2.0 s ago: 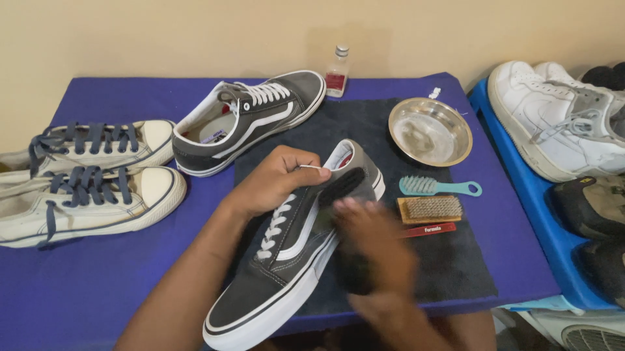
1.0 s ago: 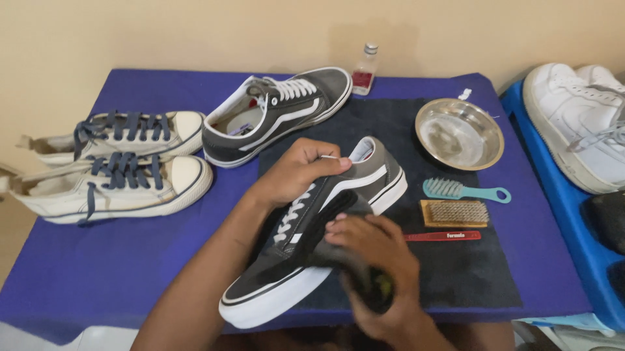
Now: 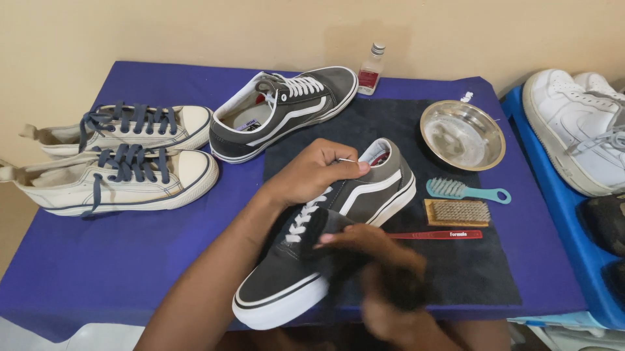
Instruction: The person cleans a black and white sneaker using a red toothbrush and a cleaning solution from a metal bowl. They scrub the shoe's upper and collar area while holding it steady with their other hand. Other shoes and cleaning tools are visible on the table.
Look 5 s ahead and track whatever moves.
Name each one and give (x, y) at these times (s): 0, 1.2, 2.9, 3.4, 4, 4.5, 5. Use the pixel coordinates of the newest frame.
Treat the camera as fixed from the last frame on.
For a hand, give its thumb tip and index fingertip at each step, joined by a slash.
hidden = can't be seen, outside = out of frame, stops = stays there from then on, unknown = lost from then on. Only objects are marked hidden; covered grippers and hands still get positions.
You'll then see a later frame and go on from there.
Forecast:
black and white sneaker: (320, 234) (323, 234) (335, 228) (350, 205) (339, 197) (349, 197) (350, 210)
red toothbrush: (435, 235) (435, 235) (435, 235) (406, 241) (346, 303) (349, 331) (490, 214)
gray cloth with black trim: (366, 263) (480, 248) (562, 258) stops
left hand: (368, 164)/(332, 175) (362, 156)/(377, 174) (369, 181)/(359, 192) (363, 165)/(364, 174) (371, 139)/(335, 133) (387, 167)/(362, 177) (394, 185)/(393, 189)
right hand: (379, 255)/(368, 233) (485, 240)/(484, 226) (428, 253)/(420, 235) (415, 241)/(411, 235) (356, 297)/(349, 297) (354, 332)/(346, 320) (491, 212)/(479, 203)

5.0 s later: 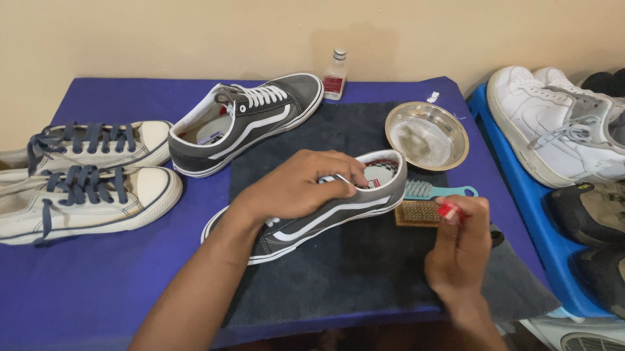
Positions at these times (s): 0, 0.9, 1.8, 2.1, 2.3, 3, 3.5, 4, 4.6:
black and white sneaker: (312, 219) (300, 233) (305, 251) (305, 251) (305, 250) (306, 250) (308, 255) stops
red toothbrush: (451, 214) (409, 196) (400, 206) (409, 189) (451, 148) (437, 162) (442, 166) (409, 194) (385, 219)
left hand: (354, 191)/(354, 195) (342, 178)/(334, 201) (337, 199)/(320, 204) (329, 200)/(319, 215) (326, 199)/(302, 210) (320, 202)/(329, 208) (321, 207)/(310, 216) (321, 203)/(315, 217) (321, 208)/(316, 220)
right hand: (450, 212)/(440, 204) (418, 199)/(403, 175) (391, 203)/(386, 194) (407, 192)/(414, 185) (458, 161)/(446, 147) (451, 175)/(440, 158) (457, 190)/(447, 165) (425, 206)/(407, 193) (375, 214)/(394, 218)

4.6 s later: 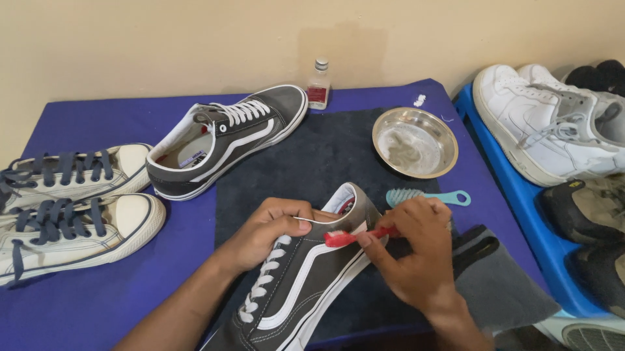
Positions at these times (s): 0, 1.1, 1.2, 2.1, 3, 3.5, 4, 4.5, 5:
black and white sneaker: (301, 278) (282, 280) (281, 282) (284, 282) (283, 288) (279, 295) stops
red toothbrush: (376, 233) (398, 206) (388, 206) (387, 201) (385, 213) (360, 234) (354, 214) (354, 206) (406, 201)
left hand: (309, 226)/(304, 239) (298, 218)/(283, 236) (298, 220)/(282, 237) (301, 228)/(275, 235) (304, 232)/(280, 242) (302, 231)/(286, 243) (293, 225)/(295, 242) (295, 225)/(274, 232) (293, 227)/(274, 235)
right hand: (365, 229)/(385, 231) (378, 204)/(403, 216) (363, 209)/(396, 211) (361, 210)/(388, 201) (342, 222)/(380, 221) (325, 237)/(359, 241) (317, 234)/(352, 222) (319, 227)/(354, 219) (359, 229)/(394, 220)

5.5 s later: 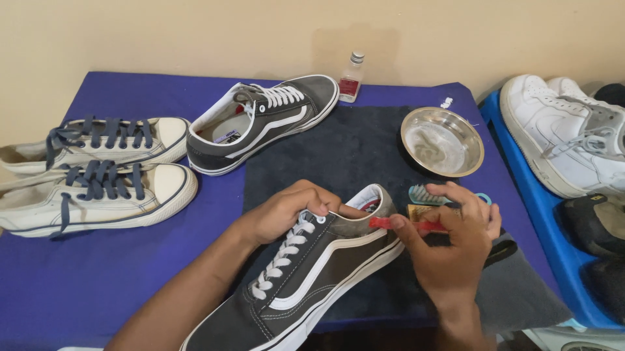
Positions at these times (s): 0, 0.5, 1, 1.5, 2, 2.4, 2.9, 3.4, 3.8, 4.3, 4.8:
red toothbrush: (426, 226) (430, 215) (430, 212) (428, 222) (419, 245) (391, 244) (385, 238) (402, 235) (410, 235) (432, 217) (435, 212)
left hand: (324, 212)/(304, 217) (326, 213)/(306, 221) (323, 213)/(303, 219) (325, 214)/(304, 217) (326, 215)/(313, 227) (329, 219)/(307, 222) (331, 220)/(308, 227) (328, 219)/(309, 226) (328, 221)/(314, 229) (328, 222)/(309, 226) (327, 223)/(354, 230)
right hand: (379, 223)/(412, 235) (397, 209)/(413, 223) (395, 211)/(410, 220) (390, 220)/(413, 222) (375, 242)/(408, 246) (354, 241)/(384, 244) (346, 237)/(379, 242) (356, 242)/(394, 243) (370, 236)/(404, 236) (395, 215)/(418, 226) (397, 207)/(412, 219)

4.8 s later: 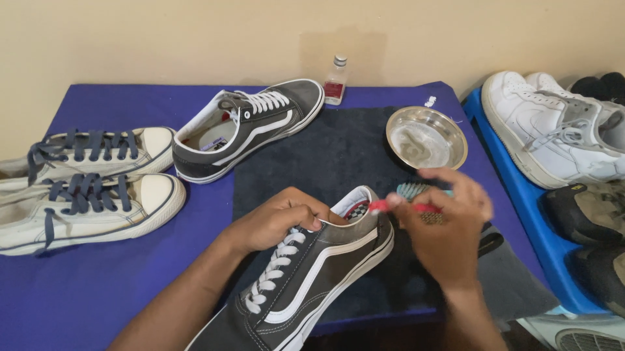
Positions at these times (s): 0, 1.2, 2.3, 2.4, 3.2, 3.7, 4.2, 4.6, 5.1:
red toothbrush: (422, 207) (407, 226) (410, 230) (384, 237) (370, 234) (467, 161) (443, 167) (455, 165) (448, 172)
left hand: (316, 223)/(344, 228) (318, 225)/(345, 230) (319, 224)/(325, 242) (319, 224)/(324, 240) (321, 229)/(328, 236) (321, 223)/(349, 224) (316, 222)/(325, 235) (313, 218)/(322, 237) (312, 218)/(317, 237)
right hand: (384, 204)/(400, 215) (378, 228)/(402, 232) (369, 234)/(397, 233) (351, 241)/(380, 242) (330, 243)/(364, 242) (470, 164)/(479, 177) (454, 169)/(443, 164) (453, 173)/(452, 161) (450, 182)/(448, 172)

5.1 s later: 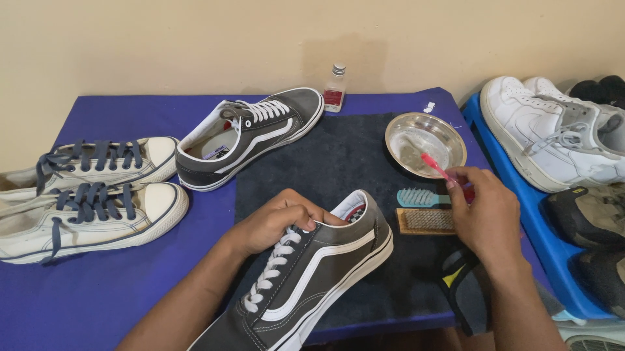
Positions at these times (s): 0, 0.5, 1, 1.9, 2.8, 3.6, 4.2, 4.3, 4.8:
red toothbrush: (447, 176) (446, 179) (418, 211) (414, 196) (411, 204) (409, 216) (414, 210) (410, 220) (410, 217)
left hand: (312, 224)/(318, 243) (313, 223)/(298, 236) (312, 225)/(331, 235) (315, 226)/(309, 239) (316, 228)/(344, 236) (319, 230)/(352, 229) stops
right hand: (449, 187)/(448, 176) (450, 188)/(448, 176) (422, 215)/(410, 208) (379, 212)/(399, 212) (375, 221)/(394, 221) (376, 223)/(394, 223) (382, 221)/(396, 223) (386, 219)/(398, 222) (379, 226)/(393, 228)

